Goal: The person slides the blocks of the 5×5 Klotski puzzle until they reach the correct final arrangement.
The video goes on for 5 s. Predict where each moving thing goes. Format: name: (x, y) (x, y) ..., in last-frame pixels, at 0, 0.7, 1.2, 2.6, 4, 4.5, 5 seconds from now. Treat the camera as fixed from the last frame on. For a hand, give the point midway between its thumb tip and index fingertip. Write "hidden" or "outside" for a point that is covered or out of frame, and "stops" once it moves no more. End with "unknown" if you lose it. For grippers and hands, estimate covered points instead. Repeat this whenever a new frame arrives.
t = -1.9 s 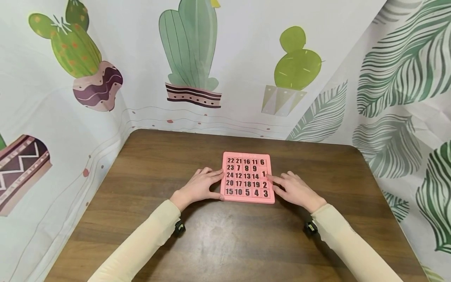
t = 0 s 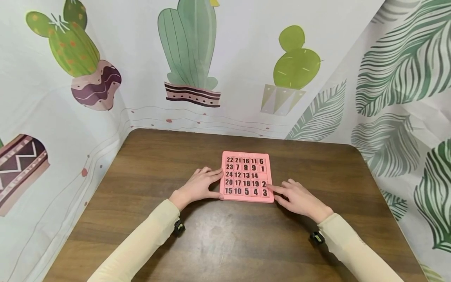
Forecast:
right hand: (272, 193) (271, 187) (270, 184) (273, 201) (271, 193) (263, 198) (266, 200)

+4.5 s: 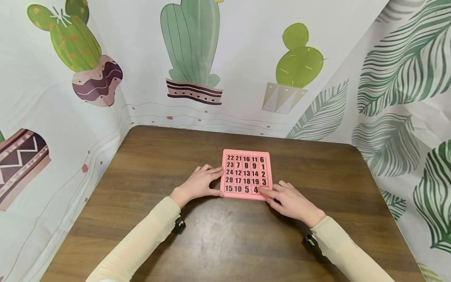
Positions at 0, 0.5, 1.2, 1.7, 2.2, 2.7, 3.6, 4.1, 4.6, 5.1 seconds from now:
pink tile numbered 4: (256, 190) (259, 190) (265, 191) stops
pink tile numbered 5: (247, 190) (247, 190) (247, 190) (247, 190) (247, 189) (252, 190) (256, 190) stops
right hand: (263, 196) (266, 198) (273, 197) (259, 197) (253, 197) (257, 198) (257, 198) (245, 198) (243, 199) (249, 198)

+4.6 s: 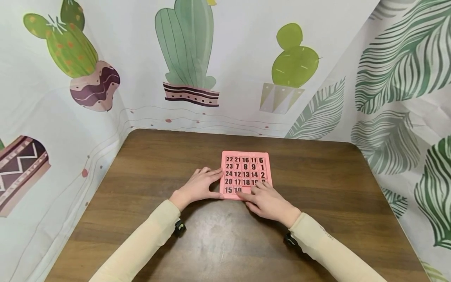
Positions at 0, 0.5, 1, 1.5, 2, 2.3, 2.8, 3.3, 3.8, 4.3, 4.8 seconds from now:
pink tile numbered 15: (228, 190) (228, 190) (228, 190) (228, 190) (228, 190) (228, 190) (232, 190) (238, 191) stops
right hand: (243, 200) (249, 199) (253, 199) (245, 200) (237, 203) (234, 201) (237, 200) (244, 200) (239, 195) (234, 186) (232, 191)

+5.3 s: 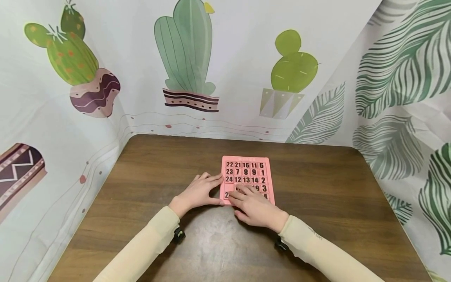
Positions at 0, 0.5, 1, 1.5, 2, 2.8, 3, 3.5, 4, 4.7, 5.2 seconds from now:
right hand: (232, 206) (232, 208) (233, 190) (232, 187) (232, 191) (234, 194) (236, 187) (234, 179) (234, 184) (234, 184) (231, 174)

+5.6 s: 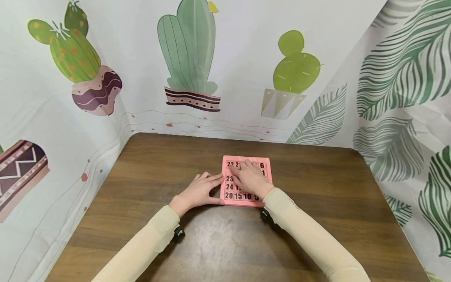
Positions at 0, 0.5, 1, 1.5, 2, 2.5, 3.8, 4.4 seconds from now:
right hand: (231, 172) (231, 178) (232, 179) (241, 172) (239, 172) (237, 171) (250, 170) (249, 171)

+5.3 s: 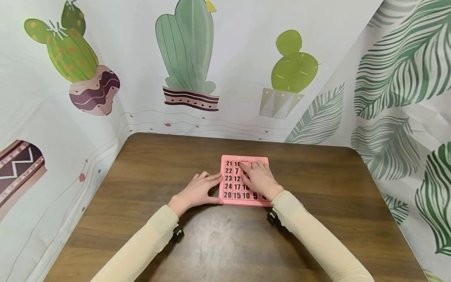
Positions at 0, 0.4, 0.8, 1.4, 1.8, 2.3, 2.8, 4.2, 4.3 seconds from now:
right hand: (241, 170) (252, 169) (256, 172) (251, 171) (249, 171) (262, 170) (264, 171) (265, 178) (266, 180)

